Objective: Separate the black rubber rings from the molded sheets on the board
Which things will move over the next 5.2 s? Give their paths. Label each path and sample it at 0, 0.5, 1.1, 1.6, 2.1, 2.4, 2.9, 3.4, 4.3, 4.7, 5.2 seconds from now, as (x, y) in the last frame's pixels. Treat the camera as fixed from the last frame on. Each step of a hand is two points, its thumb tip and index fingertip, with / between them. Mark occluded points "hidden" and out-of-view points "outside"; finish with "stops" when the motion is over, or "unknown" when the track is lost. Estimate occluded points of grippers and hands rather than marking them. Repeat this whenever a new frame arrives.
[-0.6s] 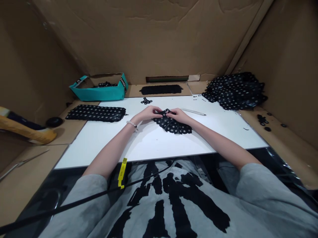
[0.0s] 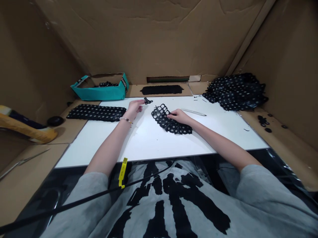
left hand: (146, 102)/(145, 102) (146, 103)/(145, 96) (165, 114)/(164, 113) (138, 101)/(138, 98) (167, 117)/(167, 113) (166, 113)/(164, 114) (141, 103)/(139, 96) (168, 115)/(166, 112) (153, 102)/(152, 104) (165, 114)/(165, 113) (164, 114)/(164, 114)
right hand: (166, 116)/(174, 119) (166, 116)/(173, 119) (167, 115)/(171, 118) (167, 115)/(174, 118) (167, 116)/(171, 118) (168, 115)/(173, 118) (167, 116)/(171, 118) (167, 116)/(166, 116) stops

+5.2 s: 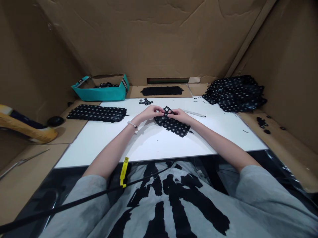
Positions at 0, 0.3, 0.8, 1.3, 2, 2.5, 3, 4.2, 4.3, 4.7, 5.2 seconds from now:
left hand: (164, 115)/(164, 114) (165, 110)/(163, 113) (140, 104)/(139, 101) (169, 117)/(168, 115) (136, 104)/(136, 103) (137, 105)/(137, 103) (140, 104)/(138, 99) (137, 101)/(137, 102) (137, 102)/(136, 101) (142, 103)/(142, 101) (143, 106)/(143, 105)

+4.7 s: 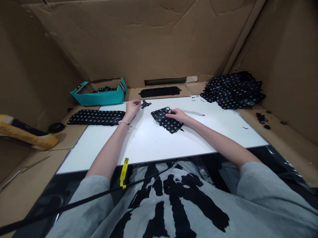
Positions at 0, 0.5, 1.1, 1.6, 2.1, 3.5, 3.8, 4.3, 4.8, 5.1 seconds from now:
black perforated rubber sheet: (167, 120) (166, 121) (167, 121) (167, 119) (165, 118) (164, 117) (165, 116) (166, 117) (162, 114) (162, 115)
left hand: (140, 105)/(141, 103) (142, 108)/(142, 107) (158, 110)/(158, 107) (160, 108)/(161, 109) (138, 104)/(138, 101) (140, 104)/(139, 101) (144, 102)/(144, 99) (166, 115)/(166, 113) (139, 104)/(139, 104) (141, 104)/(141, 100)

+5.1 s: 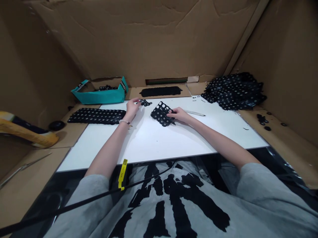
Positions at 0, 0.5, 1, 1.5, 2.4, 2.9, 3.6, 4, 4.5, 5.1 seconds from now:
left hand: (141, 103)/(141, 99) (165, 113)/(165, 112) (139, 103)/(139, 101) (144, 108)/(143, 107) (167, 114)/(166, 111) (168, 115)/(167, 113) (168, 113)/(167, 112) (166, 110)/(166, 113) (162, 108)/(163, 109) (165, 112)/(166, 107)

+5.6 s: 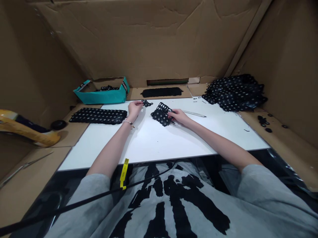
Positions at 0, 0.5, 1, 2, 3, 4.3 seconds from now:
black perforated rubber sheet: (161, 114) (164, 114) (165, 111) (165, 110) (167, 111) (165, 112)
left hand: (143, 105)/(143, 103) (165, 114)/(162, 113) (167, 118)/(166, 117) (165, 114)/(167, 115) (163, 112)/(167, 113) (140, 103)/(139, 99)

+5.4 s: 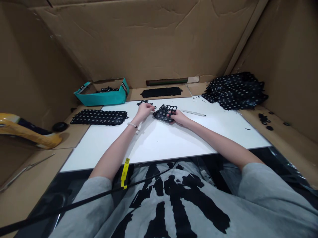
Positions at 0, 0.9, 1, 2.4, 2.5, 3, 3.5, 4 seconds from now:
left hand: (153, 108)/(153, 110) (151, 105)/(150, 106) (165, 112)/(161, 113) unknown

